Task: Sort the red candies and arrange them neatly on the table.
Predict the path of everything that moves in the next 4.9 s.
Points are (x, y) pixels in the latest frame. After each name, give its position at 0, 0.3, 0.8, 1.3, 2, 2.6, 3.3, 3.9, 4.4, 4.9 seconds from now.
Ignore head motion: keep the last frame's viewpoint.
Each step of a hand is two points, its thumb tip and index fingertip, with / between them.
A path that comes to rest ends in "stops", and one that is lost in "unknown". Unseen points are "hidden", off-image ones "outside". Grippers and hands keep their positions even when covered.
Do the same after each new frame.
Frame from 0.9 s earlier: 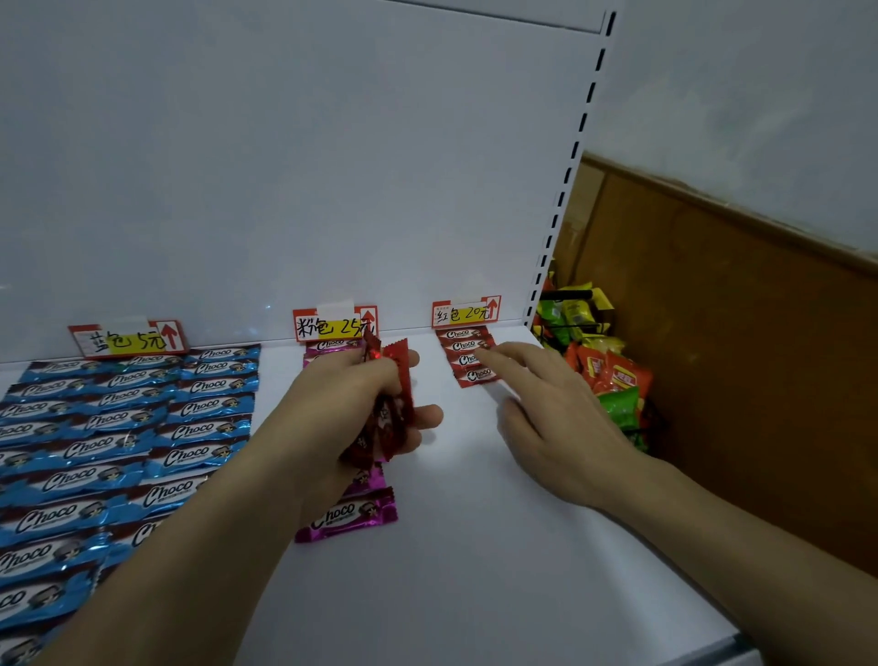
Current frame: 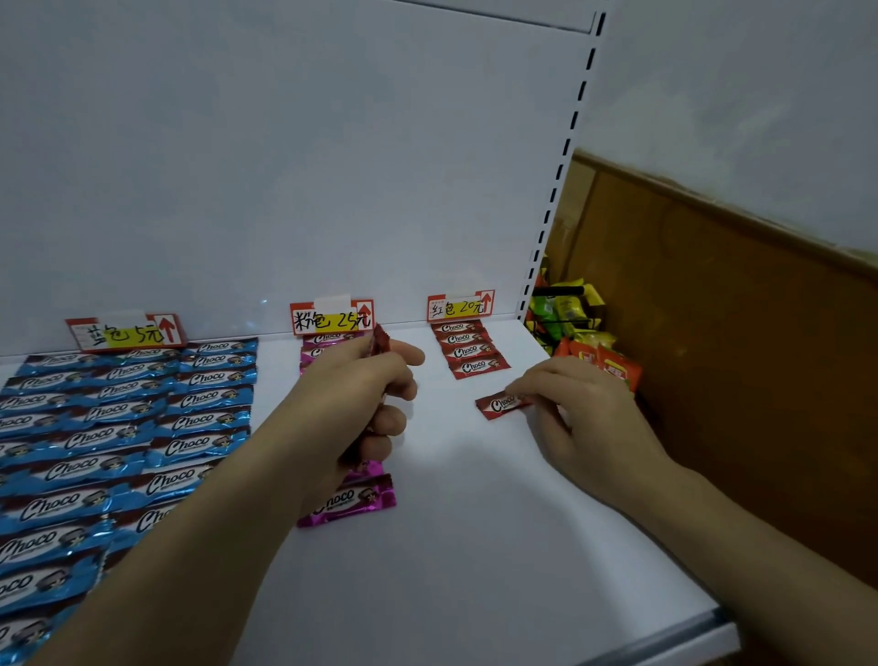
bunch of red candies: (370, 391) (371, 395) (369, 394) (368, 366) (381, 389) (371, 406) (388, 397) (374, 437) (366, 447) (376, 462)
red Choco candy: (501, 402) (489, 393) (480, 382) (484, 382) stops
red Choco candy: hidden hidden (435, 382) (485, 390) (496, 401) stops
red Choco candy: hidden hidden hidden hidden hidden (429, 362) (527, 434) (510, 424) (505, 420) (516, 422)
red Choco candy: hidden hidden hidden hidden hidden hidden hidden (422, 349) (430, 358) (538, 432)
left hand: (401, 375)/(424, 361) (385, 397)/(421, 357) (422, 370)/(422, 346) (416, 360)/(420, 361) (406, 368)/(417, 330) (415, 349)/(419, 344) (397, 370)/(447, 347) (414, 350)/(430, 342) (420, 358)/(421, 348) (421, 367)/(453, 358)
right hand: (530, 403)/(507, 392) (519, 404)/(491, 388) (515, 409)/(482, 373) (499, 381)/(496, 367) (523, 429)/(491, 408) (517, 431)/(488, 404) (541, 417)/(537, 412) (534, 450)/(508, 428) (537, 441)/(502, 411) (544, 439)/(556, 430)

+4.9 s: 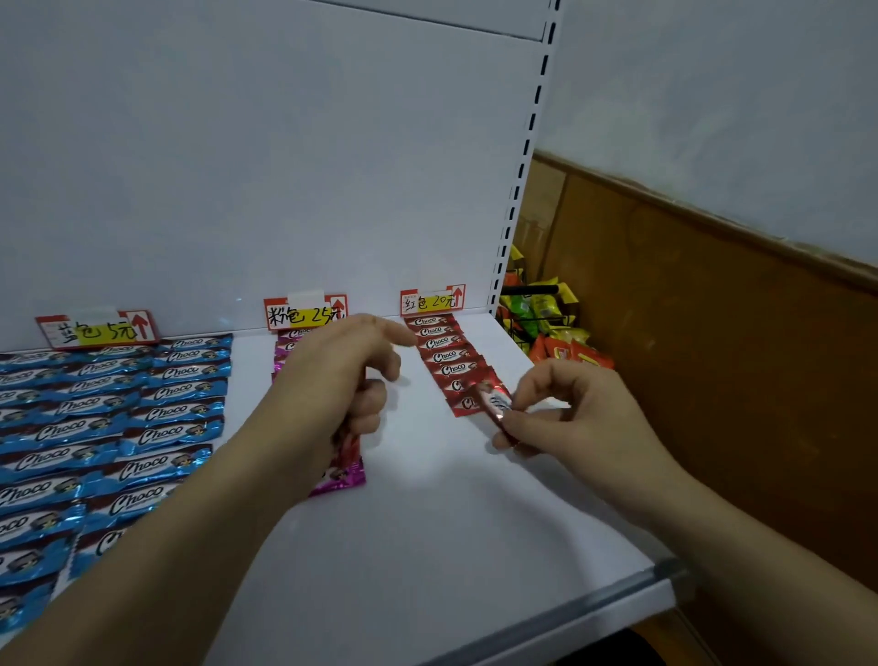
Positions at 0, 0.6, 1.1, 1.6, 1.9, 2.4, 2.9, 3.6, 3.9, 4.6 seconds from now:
bunch of red candies: (344, 442) (352, 412) (343, 420) hidden hidden hidden hidden hidden hidden hidden
red Choco candy: (498, 409) (499, 474) (493, 458) (485, 422) (486, 422) (493, 424) stops
red Choco candy: hidden (423, 356) (425, 344) (439, 347) (439, 349) (477, 403) (506, 461) (497, 445) stops
red Choco candy: hidden hidden hidden hidden hidden hidden (426, 403) (452, 372) (461, 378) (523, 485)
left hand: (387, 351)/(417, 342) (406, 353)/(411, 325) (403, 344)/(409, 331) (399, 342)/(410, 335) (400, 341)/(405, 336) (452, 379)/(447, 389) (418, 384)/(443, 362) (422, 367)/(431, 349) (431, 378)/(434, 359) (455, 416)/(453, 380)
right hand: (505, 417)/(517, 409) (541, 488)/(513, 479) (528, 469)/(499, 455) (522, 456)/(489, 419) (522, 458)/(487, 414) (501, 388)/(499, 379) (527, 484)/(498, 463) (517, 494)/(484, 444) (517, 445)/(505, 385) (562, 482)/(537, 463)

